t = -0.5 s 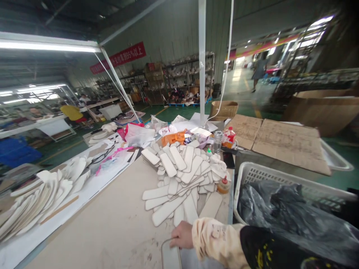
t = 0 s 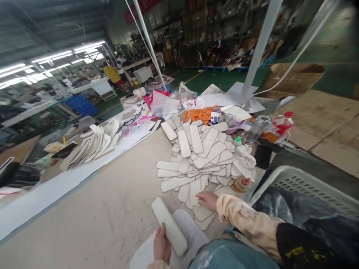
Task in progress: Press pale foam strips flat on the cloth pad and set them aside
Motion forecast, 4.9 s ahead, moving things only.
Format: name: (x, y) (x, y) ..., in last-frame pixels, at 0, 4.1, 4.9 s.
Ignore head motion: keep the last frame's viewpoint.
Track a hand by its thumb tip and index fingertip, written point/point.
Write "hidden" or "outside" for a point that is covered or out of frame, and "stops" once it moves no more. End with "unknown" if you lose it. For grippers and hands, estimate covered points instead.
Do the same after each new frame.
stack of pale foam strips: (169, 226) (159, 224) (160, 223)
left hand: (164, 223)/(165, 225) (152, 216)/(149, 216) (153, 216)/(151, 214)
right hand: (200, 202)/(195, 198) (206, 174)/(193, 161) (199, 171)/(190, 168)

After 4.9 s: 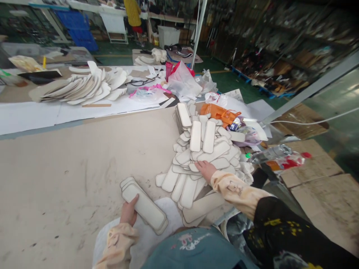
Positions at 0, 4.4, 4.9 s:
stack of pale foam strips: (144, 205) (149, 191) (150, 203)
right hand: (203, 170)/(195, 164) (171, 177)/(174, 169) (157, 202)/(158, 193)

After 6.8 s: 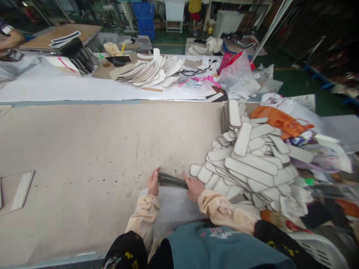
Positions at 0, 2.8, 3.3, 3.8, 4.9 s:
stack of pale foam strips: (173, 181) (158, 177) stops
bunch of pale foam strips: hidden (248, 174) (242, 173) (223, 169) (204, 176)
left hand: (157, 172)/(161, 169) (238, 182)/(235, 183) (241, 172)/(241, 175) unknown

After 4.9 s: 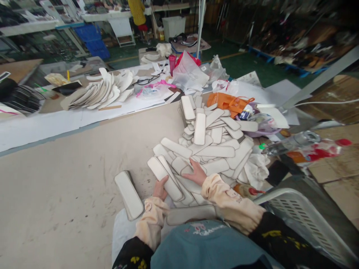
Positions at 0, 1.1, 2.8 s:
bunch of pale foam strips: (168, 178) (155, 187) (148, 182)
left hand: (168, 177)/(165, 171) (158, 187)/(156, 181) unknown
right hand: (183, 175)/(187, 160) (188, 155)/(188, 154) (160, 194)/(154, 174)

